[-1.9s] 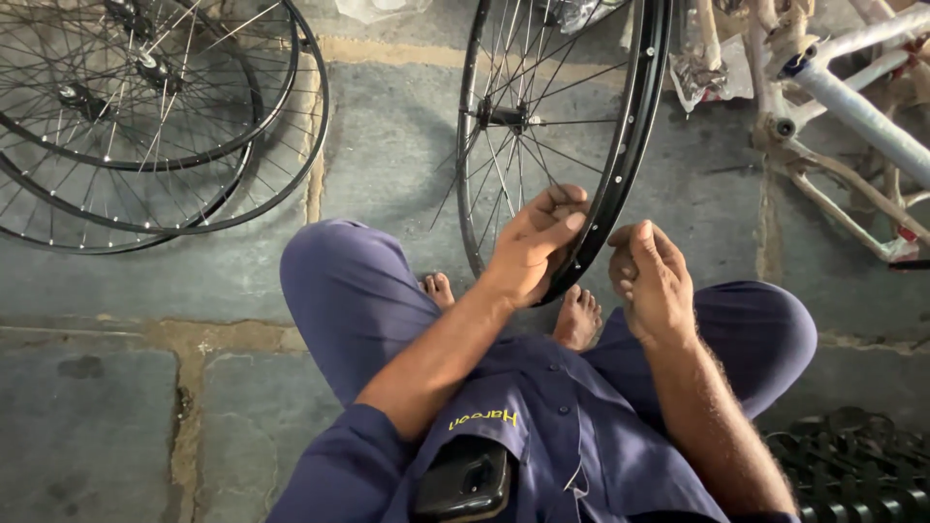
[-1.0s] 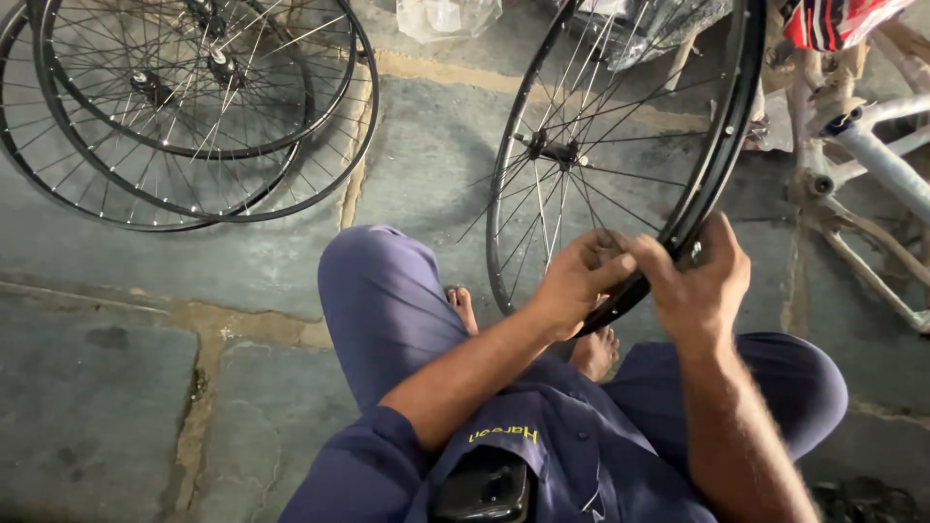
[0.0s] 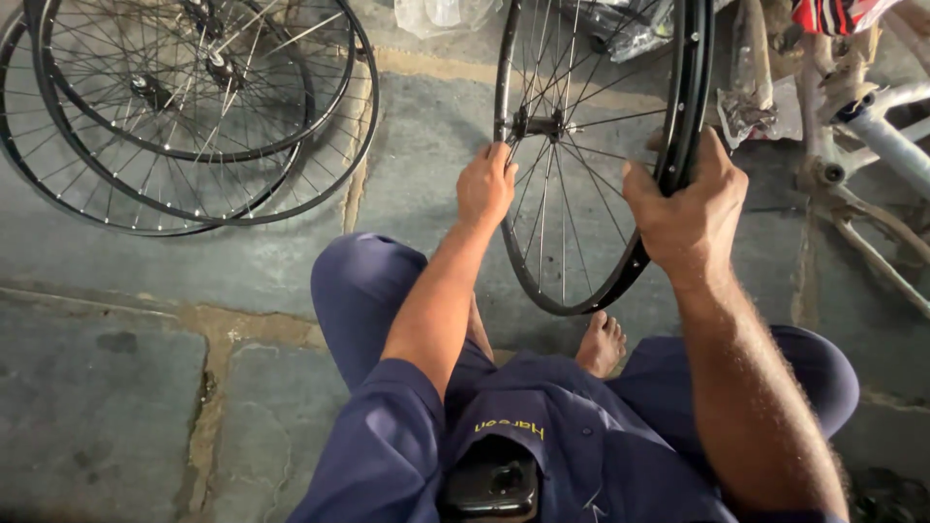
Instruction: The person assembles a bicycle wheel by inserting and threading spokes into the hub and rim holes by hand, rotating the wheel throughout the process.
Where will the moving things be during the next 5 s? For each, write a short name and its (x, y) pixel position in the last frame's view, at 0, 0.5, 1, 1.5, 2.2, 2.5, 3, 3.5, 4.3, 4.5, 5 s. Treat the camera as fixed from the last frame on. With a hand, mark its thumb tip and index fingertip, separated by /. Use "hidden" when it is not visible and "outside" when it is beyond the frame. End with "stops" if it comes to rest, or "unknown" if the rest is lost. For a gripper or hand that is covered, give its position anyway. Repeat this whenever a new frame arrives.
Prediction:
black spoked bicycle wheel: (593, 128) (593, 130) (598, 125) (598, 130) (571, 128) (581, 132) (591, 132) (590, 131) (595, 128) (595, 127) (596, 121)
left hand: (515, 165)/(505, 156) (556, 232)/(529, 239) (594, 254)/(597, 247) (617, 218)/(612, 221) (605, 210)/(603, 209) (611, 212)/(606, 216) (609, 217)/(611, 204) (612, 214)/(610, 203) (616, 212)/(612, 198) (619, 210)/(614, 209) (599, 231)/(595, 215)
right hand: (635, 165)/(660, 147) (631, 157)/(659, 139) (636, 149)/(655, 145) (641, 300)/(637, 293) (647, 274)/(651, 263) (629, 249)/(636, 237) (636, 251)/(665, 246) (614, 332)/(600, 319) (648, 246)/(655, 240) (645, 243)/(656, 236) (653, 210)/(665, 204)

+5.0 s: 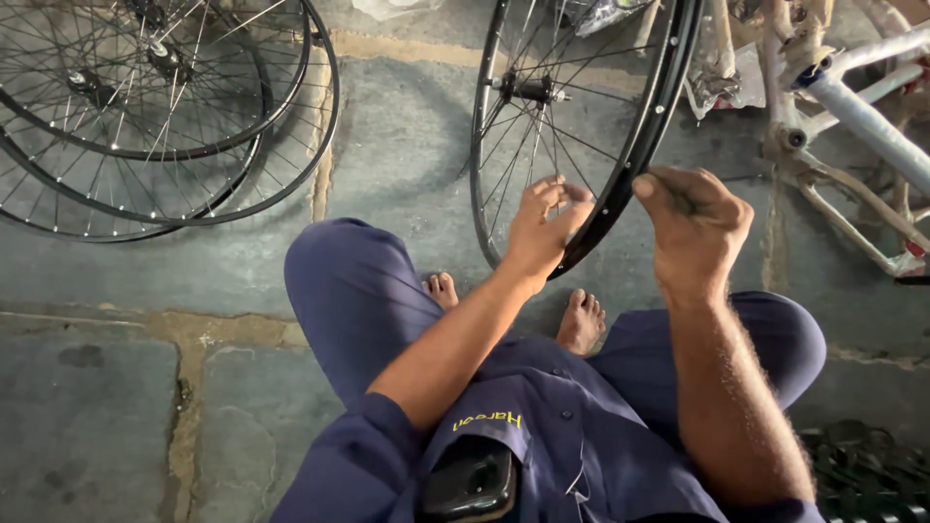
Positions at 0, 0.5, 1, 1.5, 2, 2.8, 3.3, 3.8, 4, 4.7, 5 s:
black spoked bicycle wheel: (577, 93) (579, 112) (584, 114) (586, 112) (588, 112) (586, 133) (580, 126) (572, 113) (573, 95) (557, 79) (560, 84)
left hand: (584, 207)/(578, 191) (598, 195)/(602, 195) (606, 196)/(609, 194) (611, 197)/(612, 196) (606, 207)/(609, 189) (609, 202)/(613, 197) (610, 192)/(611, 166) (615, 176)/(616, 168) (617, 165)/(619, 155) (504, 119)/(493, 120) (502, 107)/(492, 121)
right hand: (637, 183)/(649, 176) (652, 232)/(639, 234) (666, 245)/(664, 236) (623, 232)/(638, 220) (631, 255)/(624, 266) (614, 251)/(619, 243) (615, 242)/(627, 242) (652, 255)/(635, 247) (677, 140)/(685, 130) (565, 73)/(616, 76) (544, 93)/(593, 79)

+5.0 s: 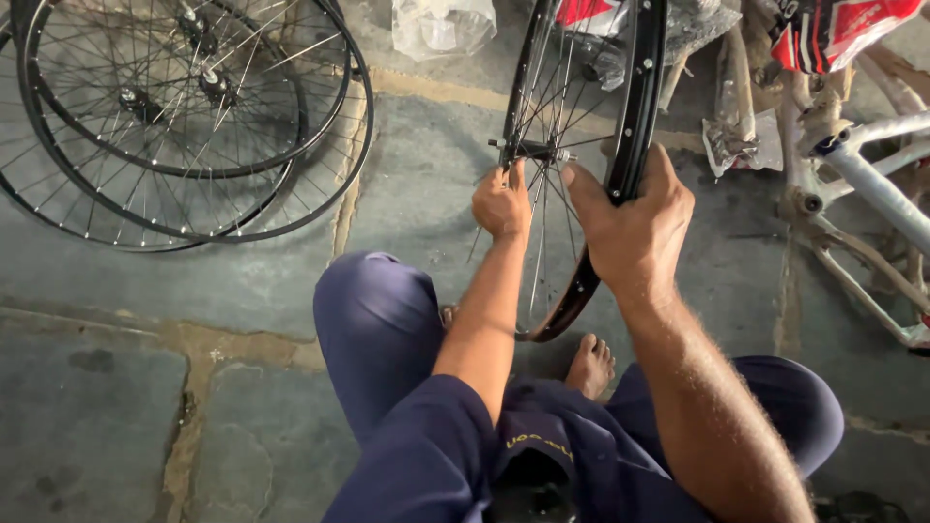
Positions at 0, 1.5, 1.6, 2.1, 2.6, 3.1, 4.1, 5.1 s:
black spoked bicycle wheel: (578, 151) (613, 174) (611, 174) (605, 173) (597, 174) (595, 174) (598, 167) (592, 175)
left hand: (520, 162)/(510, 173) (617, 259)/(608, 248) (625, 258)/(614, 248) (618, 256)/(609, 250) (618, 259)/(607, 249) (616, 258)/(606, 249) (607, 253)/(601, 237) (582, 239)/(578, 245)
right hand: (567, 168)/(613, 159) (638, 304)/(630, 284) (631, 323)/(621, 307) (640, 330)/(641, 318) (665, 321)/(662, 313) (626, 290)/(641, 275) (640, 326)/(637, 314) (640, 246)/(663, 251)

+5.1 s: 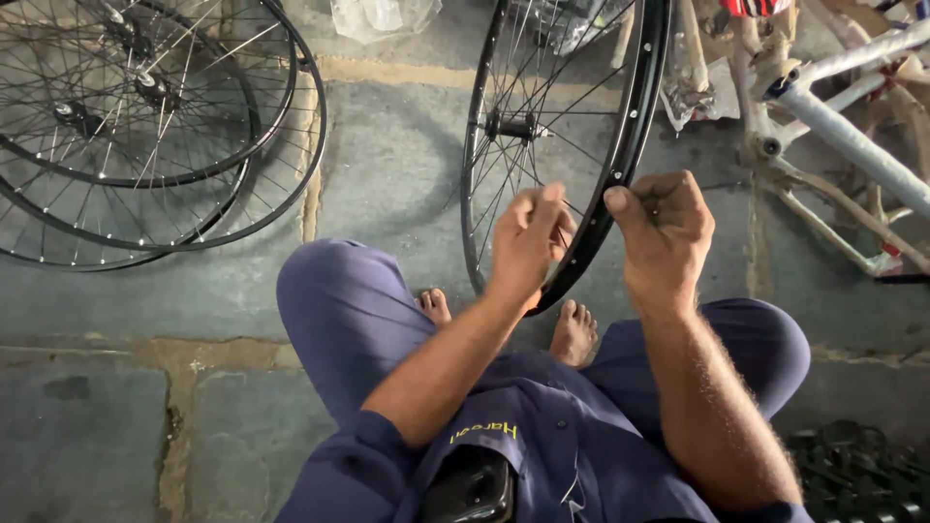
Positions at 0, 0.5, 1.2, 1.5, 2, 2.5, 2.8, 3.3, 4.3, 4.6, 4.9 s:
black spoked bicycle wheel: (558, 128) (561, 120) (547, 117) (554, 119) (565, 118) (564, 116) (571, 117) (571, 122) (558, 100) (570, 101) (557, 106)
left hand: (556, 195)/(553, 204) (559, 234)/(565, 236) (581, 202)/(588, 203) (596, 212)/(600, 208) (596, 209)/(602, 202) (592, 211)/(598, 197) (595, 211)/(600, 196) (601, 193)/(602, 183) (603, 200)/(602, 190) (516, 134)/(494, 137) (503, 135)/(490, 138)
right hand: (612, 193)/(636, 196) (626, 162)/(648, 166) (625, 271)/(625, 262) (610, 244)/(617, 231) (612, 238)/(649, 228) (594, 264)/(602, 260) (593, 266)/(602, 263) (593, 259)/(600, 262) (612, 90)/(639, 91) (610, 91)/(640, 91) (559, 104)/(591, 97)

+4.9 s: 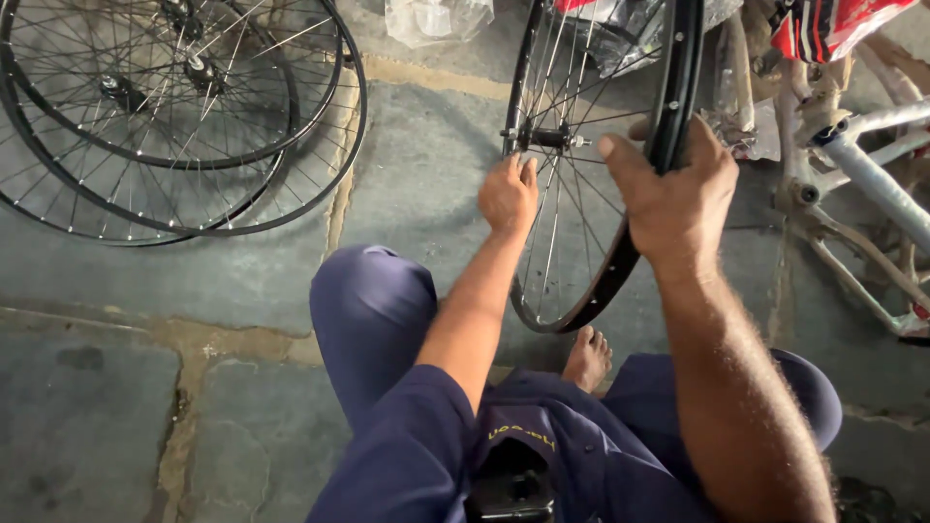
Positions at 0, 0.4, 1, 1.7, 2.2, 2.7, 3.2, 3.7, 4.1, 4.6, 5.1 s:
black spoked bicycle wheel: (596, 139) (600, 142) (601, 149) (605, 150) (613, 153) (608, 152) (608, 152) (614, 152) (607, 152) stops
left hand: (533, 158)/(519, 159) (524, 151)/(514, 153) (558, 241)/(549, 247) (595, 263)/(594, 257) (619, 243)/(617, 237) (618, 243)/(616, 236) (622, 241)/(616, 237) (619, 249)/(617, 234) (621, 242)/(616, 231) (620, 239)/(614, 228) (620, 238)/(617, 221)
right hand: (609, 144)/(641, 140) (601, 146)/(640, 143) (627, 150)/(653, 152) (705, 208)/(704, 208) (656, 302)/(650, 304) (659, 305)/(660, 303) (634, 276)/(646, 262) (638, 275)/(675, 267) (608, 345)/(599, 320) (594, 334)/(586, 335) (605, 331)/(594, 321)

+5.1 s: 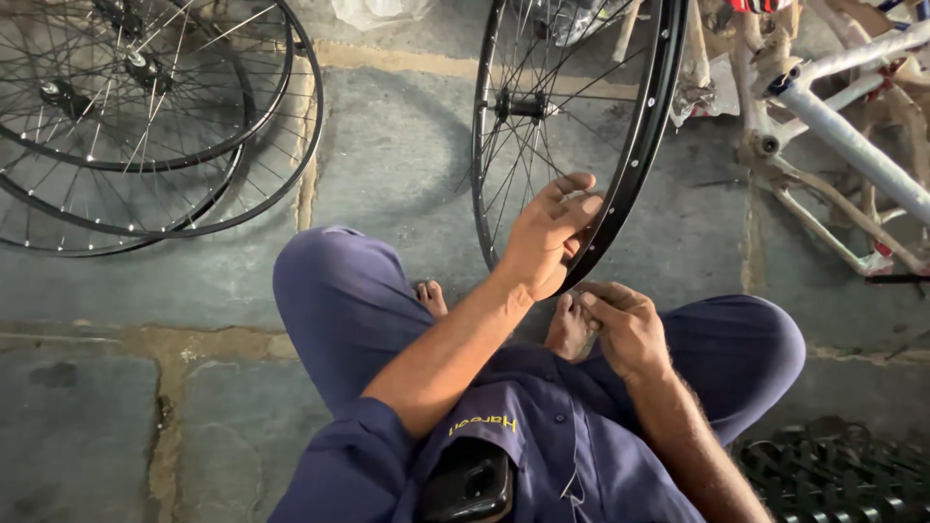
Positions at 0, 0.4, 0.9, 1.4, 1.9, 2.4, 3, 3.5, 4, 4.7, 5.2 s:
black spoked bicycle wheel: (571, 109) (574, 112) (585, 100) (567, 115) (579, 111) (576, 114) (579, 111) (585, 116) stops
left hand: (593, 199)/(591, 183) (603, 196)/(598, 194) (565, 203)/(565, 196) (598, 204)/(601, 200) (601, 204)/(602, 196) (605, 206)/(609, 197) (612, 203)/(614, 197) (612, 219)/(611, 209) (612, 222)/(615, 208) (614, 212)/(613, 209) (509, 146)/(500, 142)
right hand: (589, 296)/(579, 287) (617, 261)/(616, 256) (631, 210)/(644, 206) (648, 251)/(649, 236) (618, 235)/(632, 218) (621, 233)/(648, 223) (632, 88)/(691, 79) (637, 110)/(685, 107) (641, 110)/(685, 104) (632, 111)/(671, 119) (632, 105)/(673, 115)

